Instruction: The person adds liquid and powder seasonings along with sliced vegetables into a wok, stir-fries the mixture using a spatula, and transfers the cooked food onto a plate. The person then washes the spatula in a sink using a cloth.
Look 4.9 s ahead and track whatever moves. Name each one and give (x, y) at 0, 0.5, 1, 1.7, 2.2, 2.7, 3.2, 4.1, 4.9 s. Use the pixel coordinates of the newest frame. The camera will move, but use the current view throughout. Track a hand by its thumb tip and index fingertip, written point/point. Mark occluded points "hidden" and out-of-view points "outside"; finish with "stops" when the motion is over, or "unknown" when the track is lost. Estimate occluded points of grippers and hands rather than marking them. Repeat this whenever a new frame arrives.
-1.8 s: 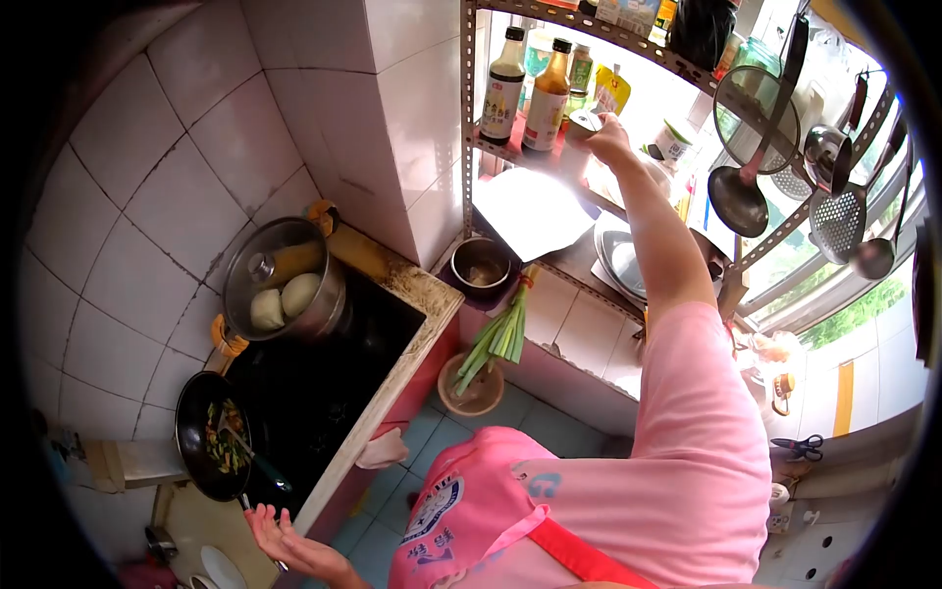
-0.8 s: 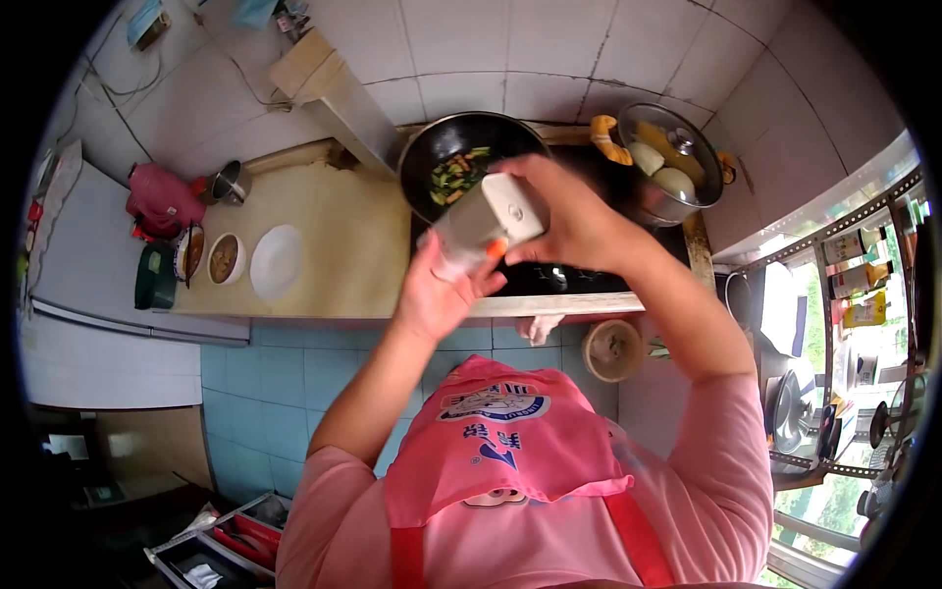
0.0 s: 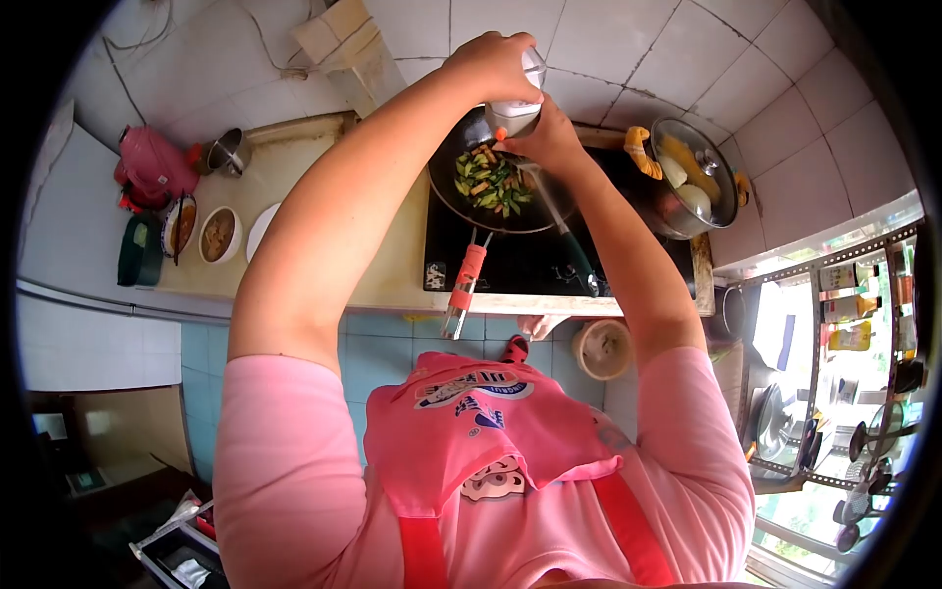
white seasoning dispenser with orange button: (517, 97) (518, 93) (514, 92) (510, 87) (490, 89) (449, 135) (490, 107) (500, 102) (654, 271)
left hand: (532, 101)/(526, 44) (532, 97)/(529, 47) (526, 97)/(522, 46) (518, 90)/(517, 41) (496, 94)/(483, 43) (408, 133)/(430, 135) (504, 101)/(484, 52) (512, 101)/(501, 53) (602, 246)/(634, 259)
right hand: (500, 146)/(527, 101) (495, 133)/(526, 96) (492, 129)/(519, 91) (487, 127)/(512, 87) (485, 132)/(515, 69) (567, 163)/(602, 103) (480, 158)/(501, 97) (484, 149)/(514, 102) (666, 331)/(698, 235)

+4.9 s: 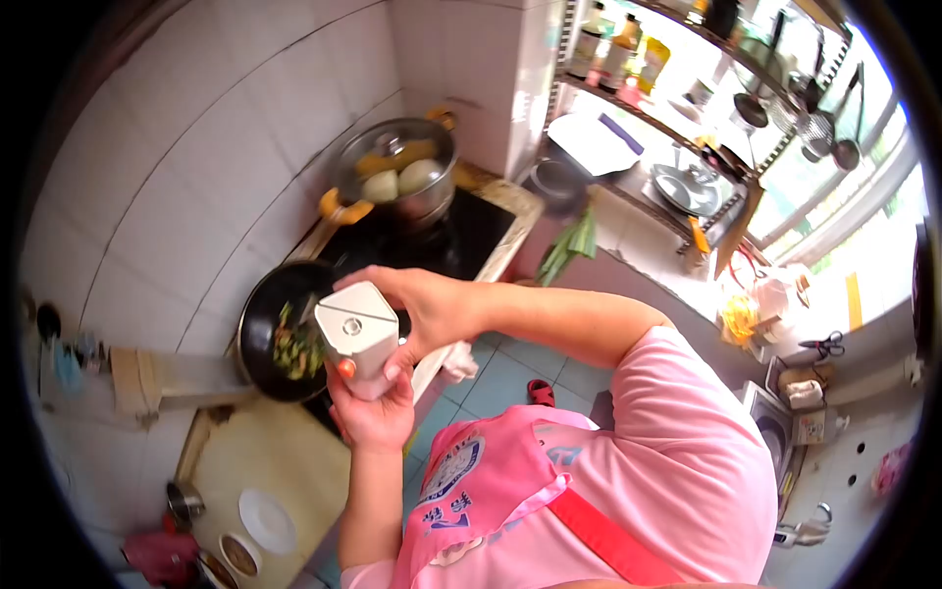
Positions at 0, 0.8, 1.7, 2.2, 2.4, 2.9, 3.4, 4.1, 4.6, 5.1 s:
white seasoning dispenser with orange button: (362, 336) (650, 70) hidden hidden hidden hidden hidden hidden hidden hidden
slotted metal spatula with dark green handle: (350, 328) (350, 328) (350, 328) (350, 328) (343, 321) (344, 280) (320, 311) (311, 326) (304, 321) (327, 336)
left hand: (328, 360)/(362, 331) (546, 258)/(557, 250) (500, 301)/(506, 286) (345, 441)/(352, 438) (338, 437)/(355, 431) (339, 448)/(342, 450) stops
right hand: (392, 378)/(342, 285) (647, 78)/(655, 61) (635, 110)/(635, 102) (385, 358)/(376, 320) (376, 348)/(359, 319) (359, 277)/(365, 266) (330, 304)/(334, 300) (328, 331)/(314, 314) (309, 337)/(294, 324) (334, 319)/(312, 314)

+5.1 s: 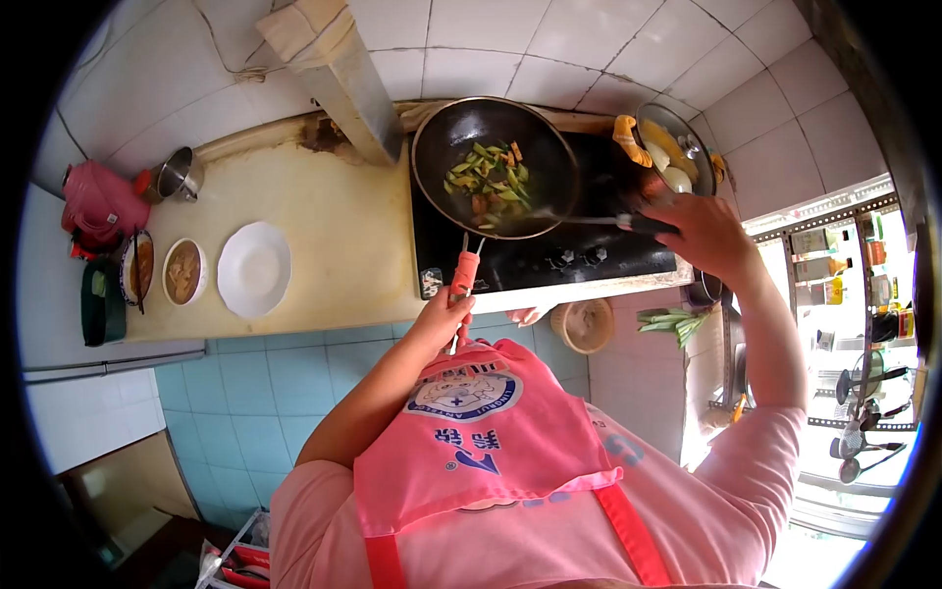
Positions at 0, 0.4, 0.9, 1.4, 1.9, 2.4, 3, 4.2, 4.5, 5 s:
slotted metal spatula with dark green handle: (598, 221) (613, 198) (590, 153) (574, 191) (614, 184) (601, 148) (558, 178) (559, 183) (571, 193) (568, 210)
right hand: (667, 239)/(653, 212) (673, 213)/(660, 191) (635, 169)/(636, 164) (653, 202)/(632, 183) (677, 202)/(662, 181) (660, 170)/(657, 153) (624, 193)/(606, 171) (605, 197)/(600, 203) (629, 218)/(625, 196) (627, 241)/(624, 216)

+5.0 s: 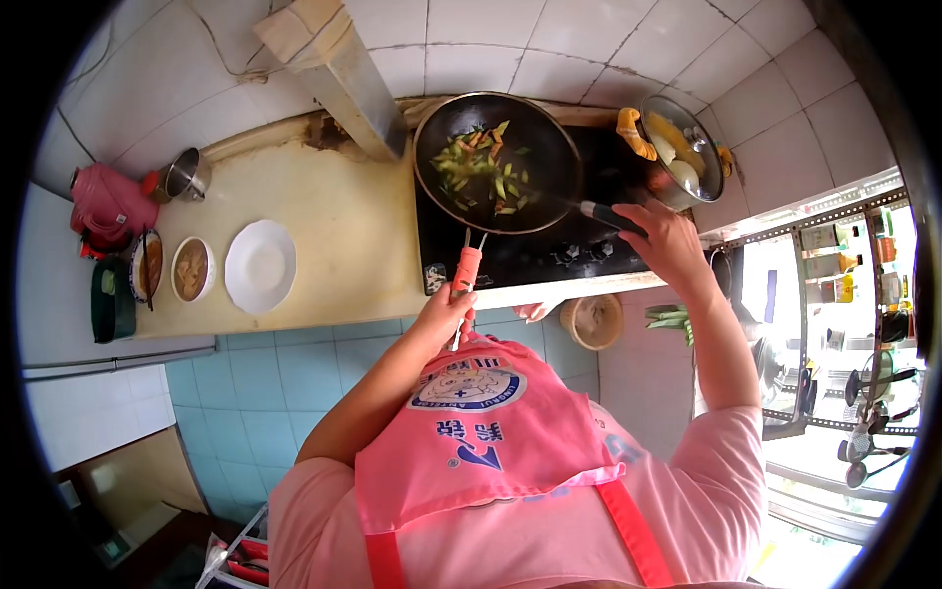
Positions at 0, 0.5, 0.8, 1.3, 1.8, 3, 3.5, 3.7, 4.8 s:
slotted metal spatula with dark green handle: (568, 203) (554, 160) (583, 190) (604, 182) (609, 160) (592, 220) (594, 158) (562, 149) (604, 144)
right hand: (627, 234)/(623, 209) (603, 195)/(598, 170) (661, 205)/(644, 190) (672, 202)/(659, 190) (670, 193)/(664, 167) (673, 253)/(663, 219) (650, 199)/(652, 173) (611, 187)/(610, 162) (664, 177)/(660, 152)

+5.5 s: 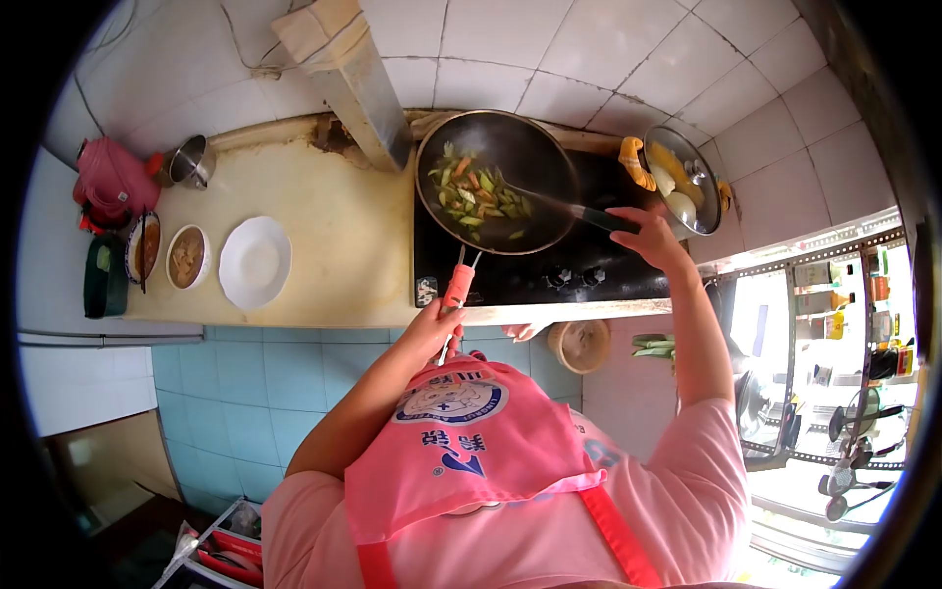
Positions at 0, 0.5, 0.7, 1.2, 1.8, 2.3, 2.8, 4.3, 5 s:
slotted metal spatula with dark green handle: (561, 205) (586, 256) (572, 206) (558, 210) (595, 229) (555, 214) (601, 175) (567, 214) (569, 219)
right hand: (615, 237)/(612, 213) (655, 289)/(644, 259) (626, 245)/(619, 217) (596, 240)/(590, 210) (662, 252)/(649, 226) (628, 246)/(618, 214) (661, 215)/(661, 191) (626, 255)/(626, 228) (639, 245)/(626, 222)

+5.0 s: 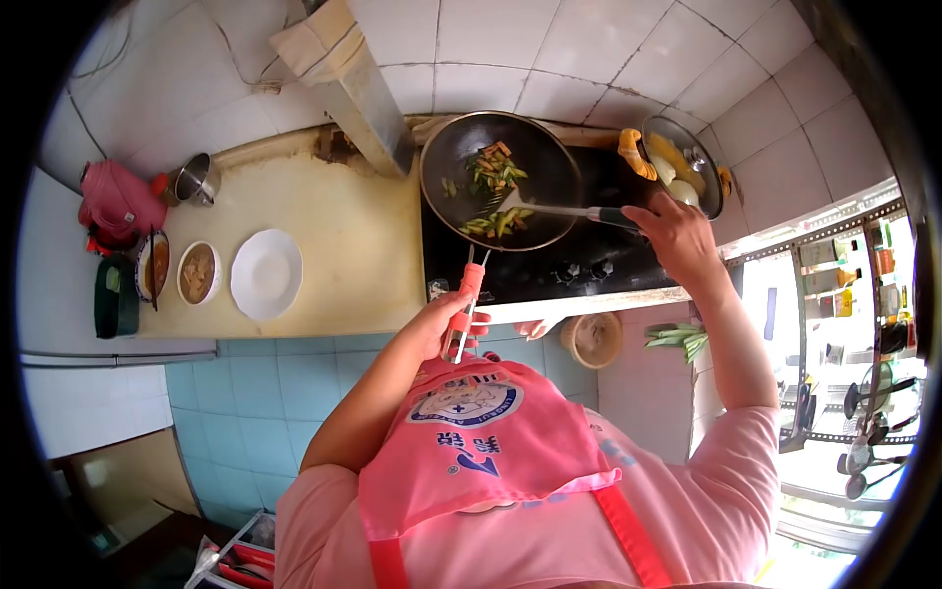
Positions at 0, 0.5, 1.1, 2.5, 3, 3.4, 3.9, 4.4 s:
black wok with coral handle: (500, 181) (513, 144) (518, 176) (501, 177) (497, 177) (489, 176) stops
slotted metal spatula with dark green handle: (573, 211) (576, 211) (603, 231) (588, 226) (613, 175) (610, 186) (575, 188) (569, 179)
left hand: (473, 293)/(476, 302) (486, 279)/(476, 281) (468, 322)/(458, 319) (495, 307)/(486, 304) (497, 294)/(492, 298) (493, 301)/(491, 305) stops
right hand: (642, 232)/(629, 210) (645, 284)/(653, 256) (646, 298)/(659, 272) (631, 300)/(619, 296) (658, 213)/(664, 192) (661, 191)/(664, 191) (633, 210)/(628, 188) (626, 207)/(617, 192)

